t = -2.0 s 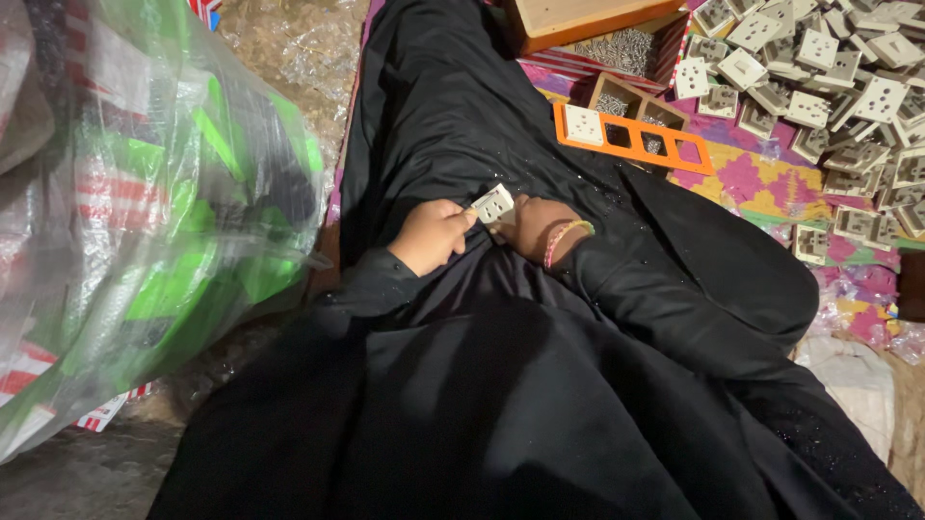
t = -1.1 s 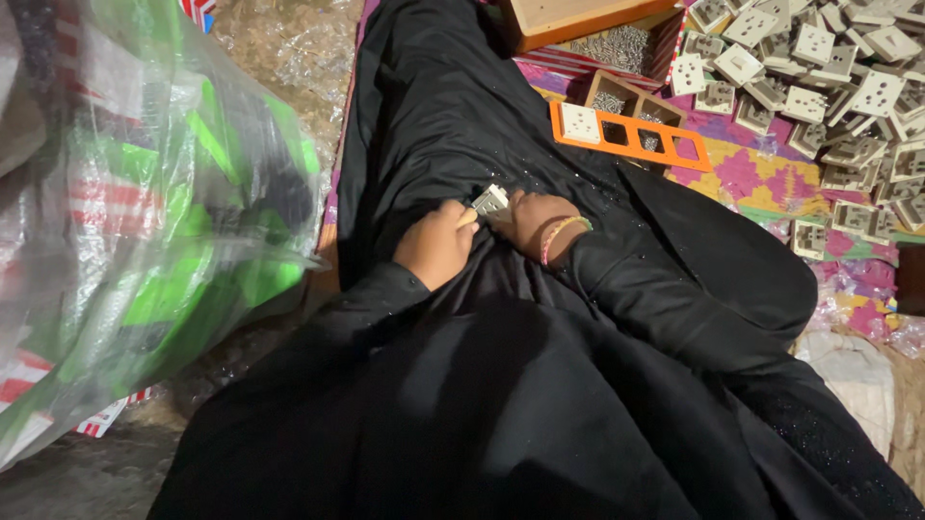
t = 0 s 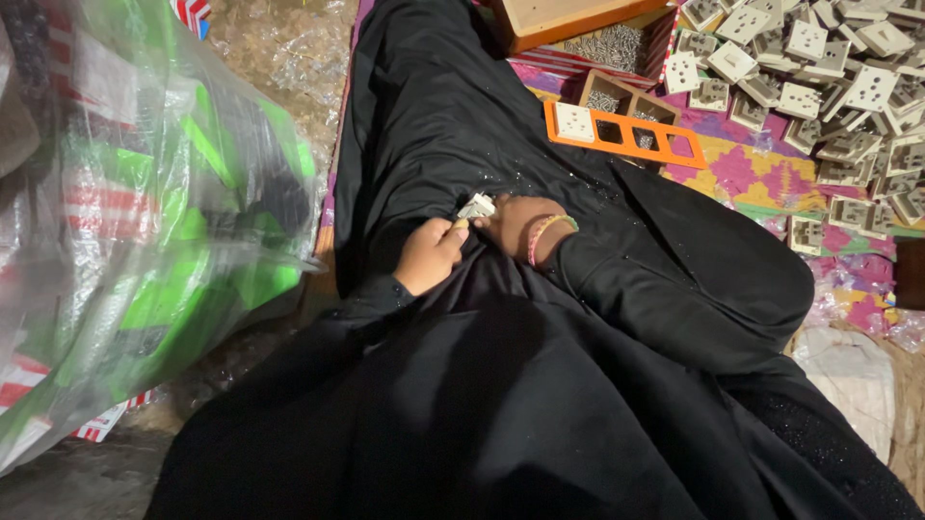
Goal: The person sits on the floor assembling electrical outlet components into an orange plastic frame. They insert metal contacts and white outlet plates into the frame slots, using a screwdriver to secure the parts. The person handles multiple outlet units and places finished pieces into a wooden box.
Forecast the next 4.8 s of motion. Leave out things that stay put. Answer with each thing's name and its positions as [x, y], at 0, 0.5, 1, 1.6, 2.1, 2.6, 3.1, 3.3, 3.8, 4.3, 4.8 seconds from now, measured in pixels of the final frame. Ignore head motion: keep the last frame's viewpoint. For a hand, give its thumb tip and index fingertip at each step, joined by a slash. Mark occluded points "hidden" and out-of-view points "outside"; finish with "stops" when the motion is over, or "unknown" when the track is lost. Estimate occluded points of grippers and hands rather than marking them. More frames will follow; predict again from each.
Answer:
white square socket plate: [478, 208] [498, 199] [498, 217] [493, 217] [493, 215] [491, 215] stops
small wooden-handled screwdriver: [462, 224] [432, 197] [483, 195] [487, 185] [464, 223] [466, 224] [468, 220] stops
left hand: [464, 230]/[459, 241] [448, 217]/[434, 205] [483, 214]/[479, 199] [484, 201]/[476, 183] [460, 233]/[448, 225] [464, 235]/[453, 227] [471, 229]/[457, 227] [472, 223]/[466, 227] [475, 220]/[471, 228] stops
right hand: [479, 219]/[506, 210] [498, 201]/[498, 204] [487, 239]/[493, 200] [489, 234]/[514, 228] [488, 230]/[512, 228] [486, 229]/[519, 229] [487, 231]/[519, 224] [487, 233]/[515, 221] stops

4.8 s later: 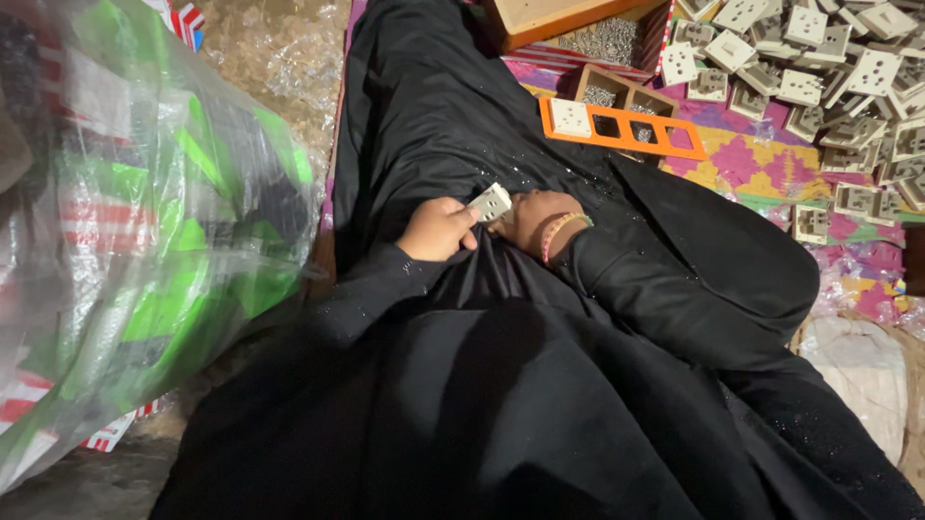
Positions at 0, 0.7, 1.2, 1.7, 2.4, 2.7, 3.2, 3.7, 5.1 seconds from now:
white square socket plate: [490, 204] [493, 204] [485, 203] [505, 187] [498, 218] [508, 206] [506, 205] [503, 208] [494, 214]
small wooden-handled screwdriver: [473, 211] [481, 205] [464, 233] [434, 188] [471, 185] [464, 190] [471, 215] [468, 215] [473, 225]
left hand: [477, 209]/[473, 221] [483, 217]/[464, 220] [467, 246]/[453, 249] [457, 207]/[441, 196] [486, 202]/[479, 191] [468, 204]/[460, 195] [473, 218]/[465, 214] [472, 219]/[458, 218] [478, 232]/[462, 231]
right hand: [491, 224]/[519, 210] [490, 218]/[515, 223] [492, 216]/[506, 213] [515, 187]/[510, 197] [502, 237]/[517, 205] [514, 208]/[528, 200] [517, 202]/[527, 207] [507, 218]/[528, 206] [494, 235]/[522, 213]

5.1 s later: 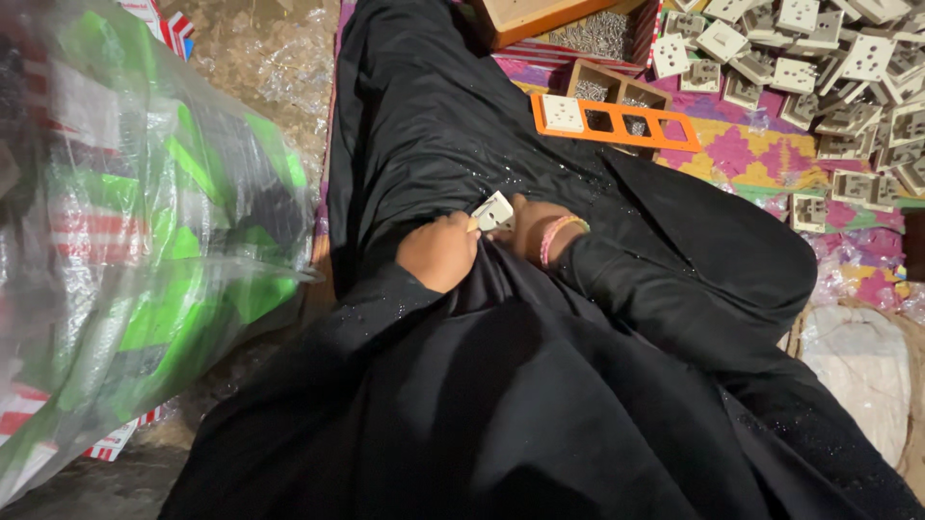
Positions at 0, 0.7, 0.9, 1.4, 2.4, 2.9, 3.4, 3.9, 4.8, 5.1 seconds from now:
white square socket plate: [493, 212] [490, 212] [492, 207] [485, 211] [597, 174] [657, 151] [648, 173] [642, 165] [672, 147] [685, 147]
small wooden-handled screwdriver: [473, 224] [485, 203] [486, 199] [463, 226] [493, 106] [523, 111] stops
orange four-slot frame with fitted socket: [616, 123] [616, 123] [616, 123] [616, 123] [616, 123] [616, 123] [616, 123] [621, 146] stops
left hand: [477, 231]/[460, 230] [476, 222]/[465, 221] [480, 218]/[467, 217] [470, 234]/[456, 233] [495, 109]/[499, 90] [556, 243]/[573, 251] [665, 143]/[673, 116] [631, 154]/[634, 147] [664, 131]/[666, 125] [683, 126]/[686, 118]
right hand: [493, 234]/[521, 210] [492, 233]/[508, 212] [487, 230]/[506, 215] [486, 227]/[497, 218] [606, 170]/[592, 170] [667, 150]/[649, 155] [660, 169]/[642, 170] [689, 159]/[666, 158] [698, 158]/[690, 149] [694, 164]/[687, 153]

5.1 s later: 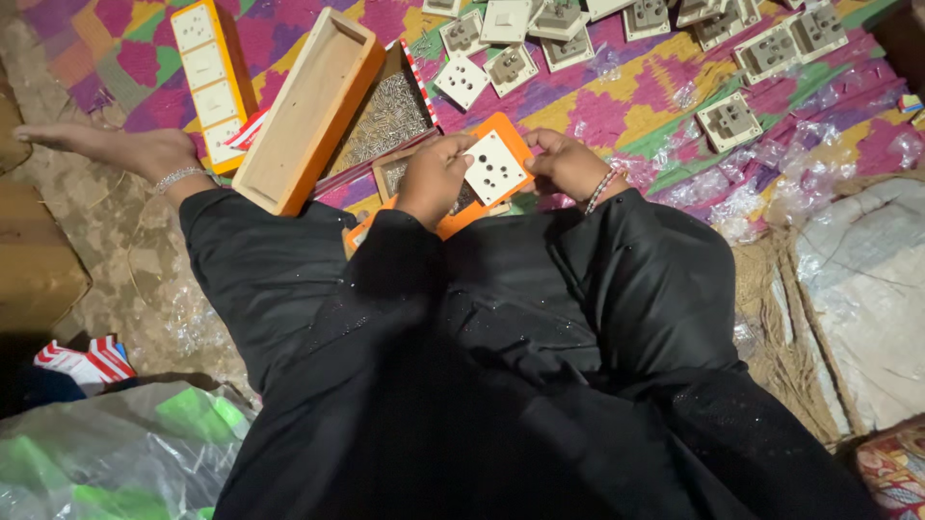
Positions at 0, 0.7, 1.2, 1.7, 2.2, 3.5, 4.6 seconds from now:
white square socket plate: [493, 168] [490, 167] [487, 167] [486, 168] [481, 176] [522, 157] [542, 130]
orange four-slot frame with fitted socket: [445, 188] [443, 194] [439, 194] [437, 194] [400, 194] [455, 128] [479, 93]
left hand: [469, 156]/[471, 138] [468, 169]/[462, 153] [463, 168]/[459, 154] [455, 251]/[419, 174] [394, 219]/[393, 158] [467, 268]/[451, 270] [36, 130]/[41, 135]
right hand: [526, 162]/[515, 150] [523, 169]/[513, 159] [521, 169]/[510, 158] [522, 170]/[509, 161] [486, 214]/[495, 122] [518, 184]/[530, 118] [529, 158]/[550, 99]

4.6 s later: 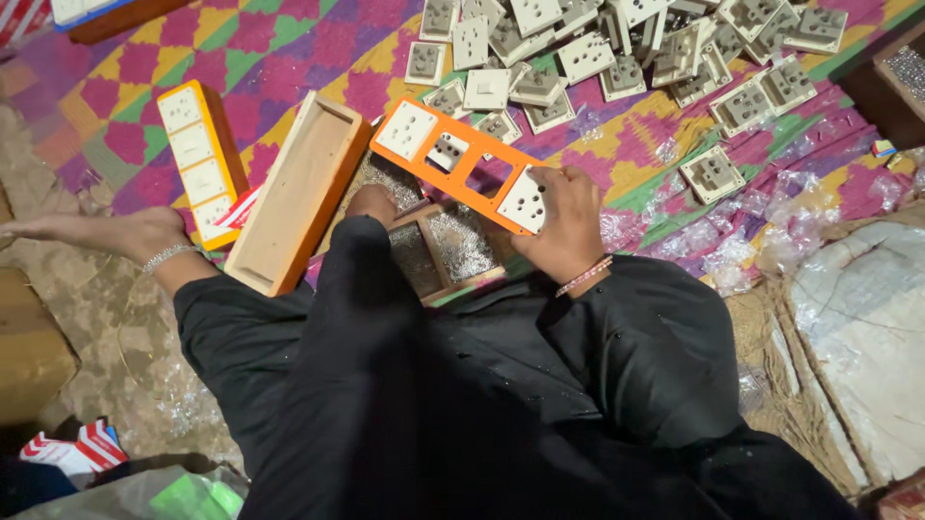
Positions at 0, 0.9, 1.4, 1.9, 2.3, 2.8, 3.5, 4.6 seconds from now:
white square socket plate: [530, 201] [513, 218] [509, 225] [509, 222] [528, 206] [545, 188] [535, 199] [502, 241]
orange four-slot frame with fitted socket: [465, 165] [454, 202] [451, 210] [450, 207] [463, 175] [487, 152] [473, 171] [442, 243]
left hand: [25, 235]/[32, 234] [475, 231]/[476, 225] [483, 236]/[478, 234] [479, 260]/[488, 239] [394, 211]/[394, 207] [411, 186]/[407, 181] [387, 190]/[392, 181] [486, 211]/[482, 213]
right hand: [520, 227]/[536, 172] [505, 246]/[513, 196] [505, 254]/[507, 203] [502, 253]/[508, 204] [514, 237]/[535, 188] [525, 222]/[554, 172] [521, 233]/[542, 184] [505, 275]/[496, 199]

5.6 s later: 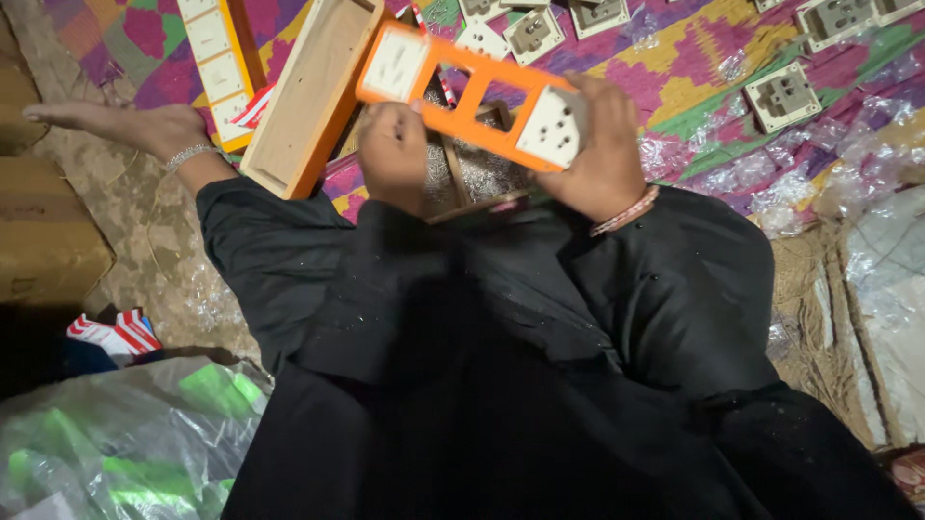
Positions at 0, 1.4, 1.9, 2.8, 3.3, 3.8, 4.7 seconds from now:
orange four-slot frame with fitted socket: [473, 95] [493, 96] [490, 97] [497, 96] [493, 98] [492, 102] [501, 93]
left hand: [418, 110]/[416, 126] [408, 124]/[404, 126] [335, 102]/[319, 89] [397, 120]/[391, 125] [543, 160]/[541, 150] [559, 159]/[555, 155] [414, 111]/[405, 115]
right hand: [529, 161]/[573, 76] [545, 164]/[577, 87] [547, 169]/[570, 90] [545, 171]/[570, 91] [546, 166]/[567, 91] [552, 159]/[564, 94] [549, 166]/[574, 85]

